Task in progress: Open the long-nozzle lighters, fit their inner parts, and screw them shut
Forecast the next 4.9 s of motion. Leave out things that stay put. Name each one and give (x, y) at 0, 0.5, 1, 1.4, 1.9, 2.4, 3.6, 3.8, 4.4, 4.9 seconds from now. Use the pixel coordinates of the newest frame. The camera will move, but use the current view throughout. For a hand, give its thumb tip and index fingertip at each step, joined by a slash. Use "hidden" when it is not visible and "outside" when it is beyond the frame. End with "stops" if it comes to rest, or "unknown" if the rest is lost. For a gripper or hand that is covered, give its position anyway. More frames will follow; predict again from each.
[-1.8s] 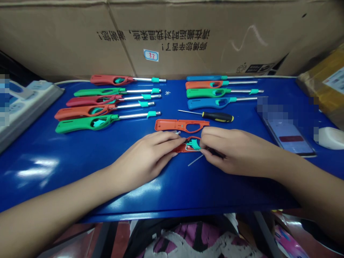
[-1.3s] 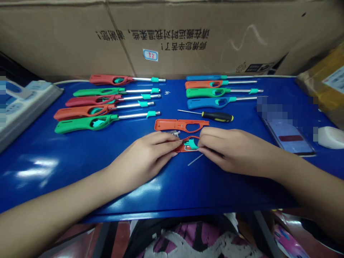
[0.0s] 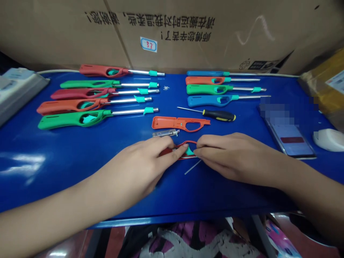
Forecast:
small clear gas tank: (165, 133) (165, 133) (165, 133) (165, 133) (165, 133) (165, 133) (166, 133) (165, 135) (171, 143) (174, 143)
left hand: (171, 162)/(189, 149) (164, 167)/(185, 151) (178, 162)/(185, 153) (179, 163)/(186, 153) (178, 163)/(185, 154) (179, 161)/(186, 154) (162, 135)/(162, 130) (161, 136)/(162, 134) (169, 148)/(175, 148) (173, 148)/(175, 146)
right hand: (203, 157)/(197, 159) (204, 160)/(203, 161) (202, 158)/(204, 161) (200, 159)/(203, 160) (200, 157)/(199, 159) (202, 157)/(201, 159) (201, 155)/(206, 156) (200, 156)/(206, 155) (205, 148)/(206, 149) (199, 146)/(200, 150)

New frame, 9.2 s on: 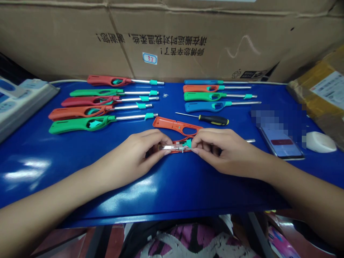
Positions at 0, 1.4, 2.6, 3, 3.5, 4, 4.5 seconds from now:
left hand: (169, 152)/(173, 149) (170, 152)/(174, 149) (171, 153)/(173, 150) (171, 153)/(173, 149) (171, 152)/(174, 149) (171, 152)/(177, 146) (170, 152)/(179, 146)

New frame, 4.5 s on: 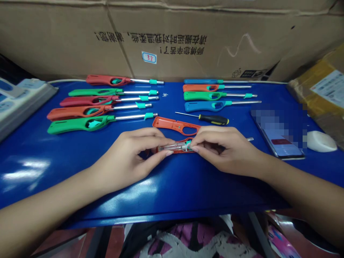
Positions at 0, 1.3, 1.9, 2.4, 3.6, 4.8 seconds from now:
left hand: (170, 152)/(179, 146) (175, 150)/(178, 143) (178, 151)/(181, 146) (178, 152)/(181, 147) (179, 152)/(181, 148) (168, 152)/(176, 150)
right hand: (195, 147)/(193, 151) (196, 142)/(192, 144) (193, 143)/(190, 146) (192, 145)/(189, 148) (191, 143)/(192, 150) (194, 147)/(186, 141)

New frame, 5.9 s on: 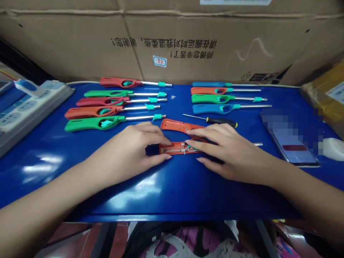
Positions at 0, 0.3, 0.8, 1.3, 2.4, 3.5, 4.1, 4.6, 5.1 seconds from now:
small clear gas tank: (173, 150) (174, 151) (178, 151) (179, 150) (180, 149) hidden (181, 149) (177, 148) (175, 148)
left hand: (171, 155)/(175, 148) (168, 151)/(169, 151) (173, 154)/(174, 150) (170, 151)/(174, 151) (177, 153)/(182, 146) (167, 151)/(192, 149) (171, 151)/(190, 145) (170, 148)/(170, 149) (169, 146)/(171, 140)
right hand: (201, 159)/(188, 146) (201, 153)/(190, 141) (201, 150)/(190, 139) (202, 150)/(190, 141) (220, 145)/(225, 152) (210, 150)/(217, 151) (214, 147)/(217, 148) (214, 151)/(217, 153) (212, 138)/(201, 137)

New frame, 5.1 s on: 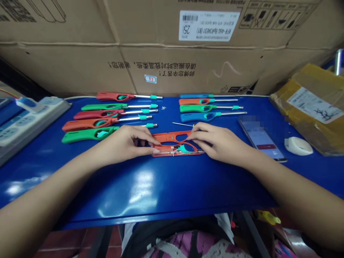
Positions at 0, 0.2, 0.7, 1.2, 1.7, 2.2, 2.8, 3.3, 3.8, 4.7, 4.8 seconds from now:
orange lighter body with teal trigger: (180, 150) (179, 152) (179, 152) (179, 152) (178, 158) (179, 158) (178, 154) (176, 147) (176, 146) (175, 149) (176, 152)
orange lighter cover half: (172, 137) (172, 136) (173, 134) (180, 147) (177, 153) (178, 153) (177, 150) (176, 144) (176, 147) (176, 153) (177, 155)
left hand: (159, 151)/(162, 146) (157, 140)/(160, 138) (157, 140)/(162, 131) (162, 155)/(166, 144) (159, 161)/(164, 153) (162, 162)/(166, 153) (166, 158)/(167, 153) (161, 152)/(163, 148) (166, 143)/(170, 142) (172, 159)/(179, 149) (174, 161)/(180, 151)
right hand: (197, 141)/(188, 142) (197, 138)/(187, 139) (193, 135)/(194, 136) (189, 154)/(185, 140) (187, 160)/(181, 149) (187, 163)/(181, 148) (187, 155)/(182, 149) (190, 148)/(189, 146) (187, 151)/(182, 142) (187, 156)/(180, 150) (186, 157)/(180, 152)

